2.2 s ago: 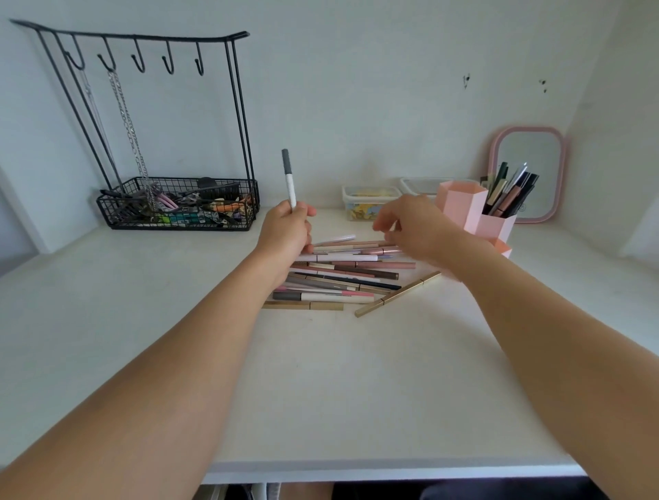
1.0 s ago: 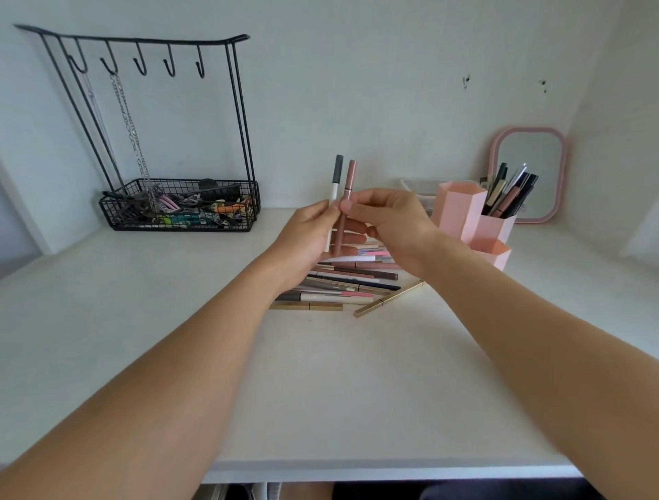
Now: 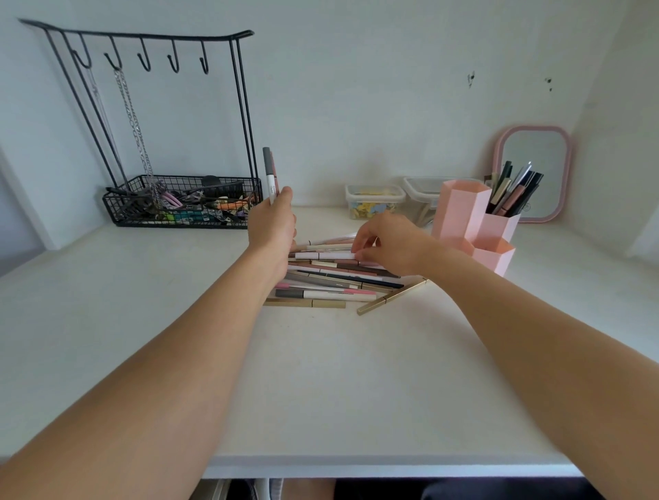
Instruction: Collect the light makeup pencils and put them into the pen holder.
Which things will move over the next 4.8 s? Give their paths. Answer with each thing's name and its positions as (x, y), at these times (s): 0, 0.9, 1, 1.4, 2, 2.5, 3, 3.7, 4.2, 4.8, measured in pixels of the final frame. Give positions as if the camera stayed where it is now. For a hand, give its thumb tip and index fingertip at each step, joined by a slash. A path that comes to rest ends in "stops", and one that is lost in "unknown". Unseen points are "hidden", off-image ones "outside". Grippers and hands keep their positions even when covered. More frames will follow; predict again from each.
bunch of makeup pencils with a grey-capped white one: (273, 191) (320, 197) (321, 197) (295, 193) (293, 197) (319, 198) (307, 194) (288, 195) (309, 191) (311, 195)
rose-pink makeup pencil: (278, 194) (294, 193) (296, 192) (304, 192) (301, 195) (328, 198) hidden hidden hidden hidden
white makeup pencil with silver band: (332, 255) (328, 198) (329, 200) (302, 195) hidden hidden hidden hidden hidden hidden
dusty pink makeup pencil: (377, 263) (377, 263) (377, 263) (377, 263) (370, 225) (338, 198) (315, 196) (297, 193) hidden hidden
brown pencil with silver cap: (355, 268) (355, 268) (355, 268) (355, 268) (355, 268) (355, 268) (355, 268) (359, 258) (342, 182) hidden
left hand: (288, 193)/(288, 208) (340, 202)/(343, 213) (335, 203)/(340, 214) (323, 201)/(312, 214) (315, 195)/(320, 214) (354, 190)/(352, 212) (327, 203)/(324, 209) (313, 191)/(314, 216) (337, 174)/(335, 206) (338, 198)/(340, 214)
right hand: (357, 254)/(354, 252) (333, 230)/(329, 228) (330, 232)/(331, 234) (395, 253)/(387, 247) (389, 239)/(383, 240) (341, 222)/(339, 220) (341, 229)/(346, 230) (382, 268)/(378, 266) (341, 221)/(341, 214) (329, 230)/(333, 224)

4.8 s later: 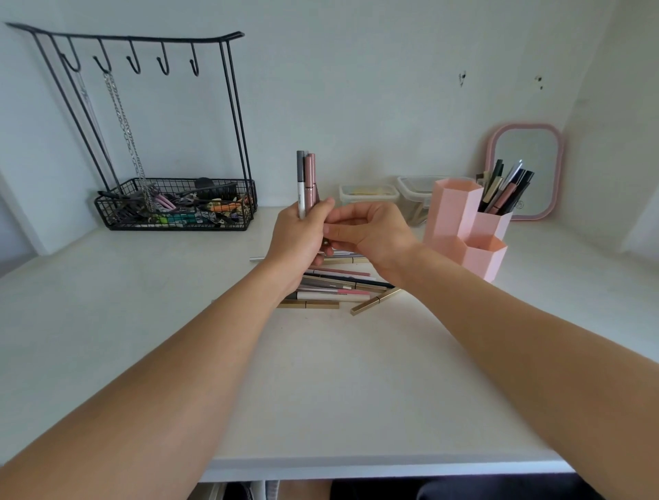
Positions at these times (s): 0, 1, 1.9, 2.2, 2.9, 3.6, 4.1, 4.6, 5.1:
bunch of makeup pencils with a grey-capped white one: (304, 196) (275, 198) (286, 193) (260, 188) (261, 205) (246, 201) (290, 207) (267, 201) (258, 201)
brown pencil with silver cap: hidden (285, 194) (300, 202) (293, 202) (274, 201) hidden hidden hidden hidden
white pencil with grey cap: (321, 296) (326, 291) (285, 195) (275, 195) hidden hidden hidden hidden hidden
matte gold makeup pencil: (298, 305) (298, 305) (298, 305) (283, 301) (299, 300) stops
thin silver pencil with pink ends: hidden (310, 287) (310, 287) (310, 287) (313, 286) (334, 209) (300, 207) (282, 194) (265, 191)
grey makeup pencil: hidden hidden hidden hidden hidden (312, 278) (312, 278) (309, 278) (337, 238)
left hand: (330, 199)/(333, 215) (303, 202)/(298, 216) (312, 201)/(311, 208) (290, 182)/(285, 200) (292, 201)/(285, 227) (284, 185)/(271, 214) (327, 214)/(314, 232) (306, 202)/(285, 220) (292, 194)/(284, 218)
right hand: (322, 231)/(326, 224) (342, 297)/(346, 292) (311, 256)/(325, 259) (318, 306)/(337, 304) (341, 291)/(353, 286) (370, 244)/(361, 246) (306, 257)/(311, 258) (325, 285)/(332, 279) (359, 248)/(368, 255)

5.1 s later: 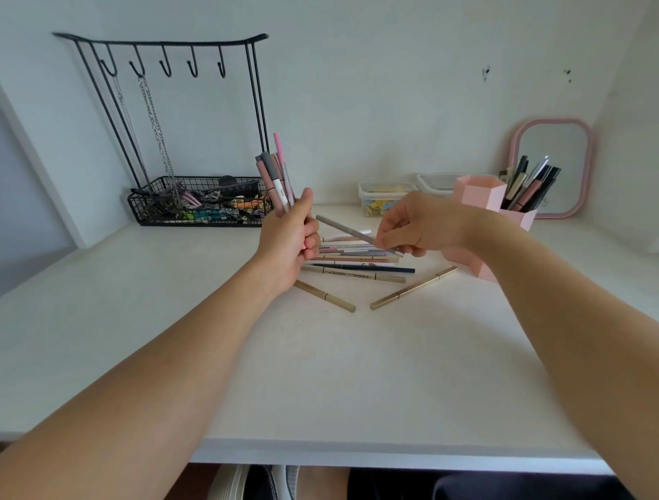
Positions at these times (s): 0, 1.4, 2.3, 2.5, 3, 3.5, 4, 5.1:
bunch of makeup pencils with a grey-capped white one: (281, 198) (298, 200) (301, 195) (305, 197) (299, 199) (289, 195) stops
thin silver pencil with pink ends: (289, 188) (303, 192) (302, 185) (307, 184) (298, 188) (288, 184) stops
grey makeup pencil: (357, 234) (303, 198) (307, 189) (312, 189) hidden hidden hidden hidden
thin dark navy pencil: (359, 267) (359, 267) (343, 188) (335, 181) (312, 201) (298, 185) stops
slim white makeup pencil: hidden hidden (352, 265) (352, 265) (352, 265) (350, 265) (351, 250) (311, 212)
left hand: (314, 191)/(305, 214) (330, 203)/(320, 211) (333, 189)/(325, 218) (340, 185)/(339, 216) (329, 204)/(330, 212) (326, 198)/(305, 217) (322, 198)/(308, 222) (326, 200)/(323, 205)
right hand: (379, 245)/(387, 251) (383, 255)/(384, 256) (355, 226)/(357, 228) (333, 221)/(335, 222) (335, 228)/(337, 226) (367, 266)/(367, 262) (375, 254)/(376, 257) (344, 222)/(350, 209)

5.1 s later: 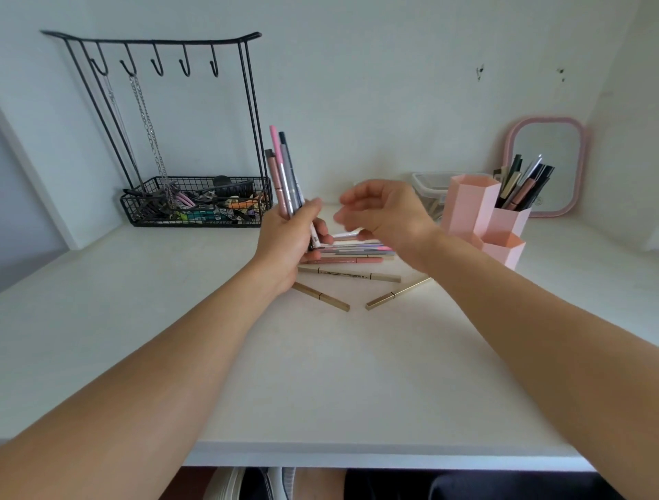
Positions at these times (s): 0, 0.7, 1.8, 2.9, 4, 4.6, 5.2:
bunch of makeup pencils with a grey-capped white one: (288, 194) (278, 191) (304, 197) (291, 196) (305, 196) (353, 204) (416, 198)
thin silver pencil with pink ends: (284, 181) (278, 181) (306, 185) (290, 185) (304, 184) hidden hidden
thin dark navy pencil: (293, 186) (290, 183) (316, 191) (306, 192) (323, 186) hidden hidden
coral makeup pencil: (337, 261) (334, 261) (314, 205) (300, 187) (315, 175) hidden hidden
thin silver makeup pencil: hidden (339, 250) hidden (343, 252) (325, 213) (361, 248) hidden
left hand: (320, 200)/(318, 205) (310, 196)/(297, 218) (332, 213)/(327, 227) (320, 203)/(310, 219) (336, 201)/(328, 215) (360, 231)/(368, 218) (350, 218)/(353, 216)
right hand: (339, 222)/(344, 208) (364, 265)/(362, 262) (321, 240)/(324, 243) (367, 253)/(369, 254) (324, 231)/(331, 218) (319, 209)/(324, 216) (393, 189)/(398, 199)

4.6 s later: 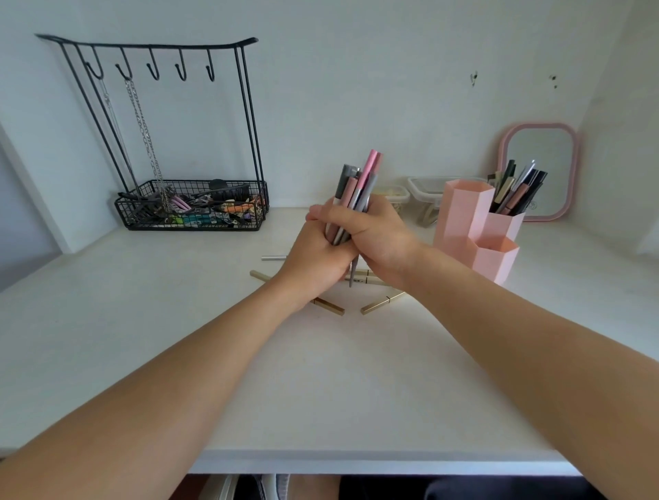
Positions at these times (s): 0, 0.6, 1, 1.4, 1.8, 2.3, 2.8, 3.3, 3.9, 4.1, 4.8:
bunch of makeup pencils with a grey-capped white one: (348, 208) (411, 203) (426, 162) (488, 117) (457, 150) (458, 165) (460, 179) stops
left hand: (355, 235)/(364, 223) (346, 222)/(349, 220) (344, 220)/(350, 223) (345, 224)/(352, 230) (346, 225)/(351, 231) (339, 221)/(345, 226) (306, 222)/(314, 223) (334, 256)/(334, 256) (332, 246)/(332, 249) (338, 259)/(337, 258) (321, 224)/(330, 240)
right hand: (314, 213)/(320, 220) (389, 193)/(394, 204) (398, 153)/(403, 167) (459, 109)/(468, 117) (431, 154)/(439, 160) (442, 151)/(448, 140) (332, 244)/(334, 242) (361, 248)/(359, 245) (377, 269)/(370, 270) (383, 273)/(377, 266) (380, 263)/(379, 264)

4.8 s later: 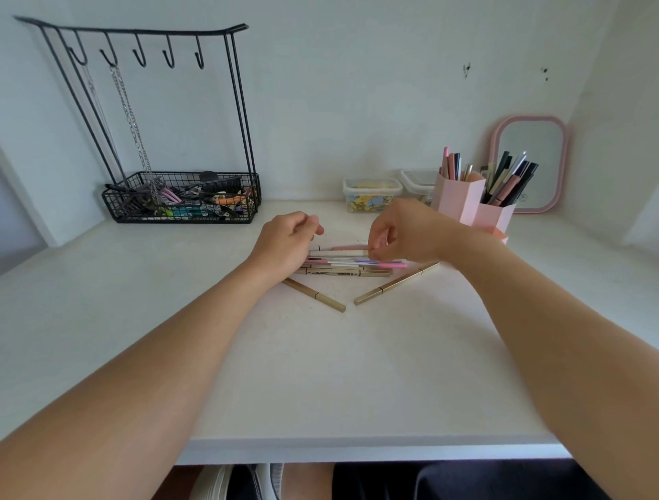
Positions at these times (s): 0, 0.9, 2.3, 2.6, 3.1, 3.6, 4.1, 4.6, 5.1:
thin silver pencil with pink ends: (362, 264) (316, 196) (301, 187) (300, 190) (281, 192) (278, 195) (301, 189) (272, 194) (262, 195)
thin lilac makeup pencil: (340, 261) (340, 261) (323, 196) (296, 204) (277, 195) (277, 195) (298, 191) (273, 193) (264, 195)
white makeup pencil with dark band: (338, 253) (338, 253) (338, 253) (338, 253) (339, 248) (338, 223) (314, 199) (283, 199) (272, 197)
left hand: (313, 215)/(323, 232) (330, 210)/(338, 226) (337, 198)/(333, 203) (310, 194)/(316, 219) (290, 185)/(301, 207) (295, 194)/(303, 208) (328, 196)/(329, 209) (288, 196)/(298, 207) (278, 185)/(282, 210)
right hand: (373, 255)/(372, 256) (333, 231)/(333, 235) (332, 229)/(334, 235) (339, 221)/(338, 223) (360, 250)/(360, 243) (362, 229)/(363, 231) (322, 234)/(319, 233) (353, 264)/(349, 261) (353, 265)/(350, 264)

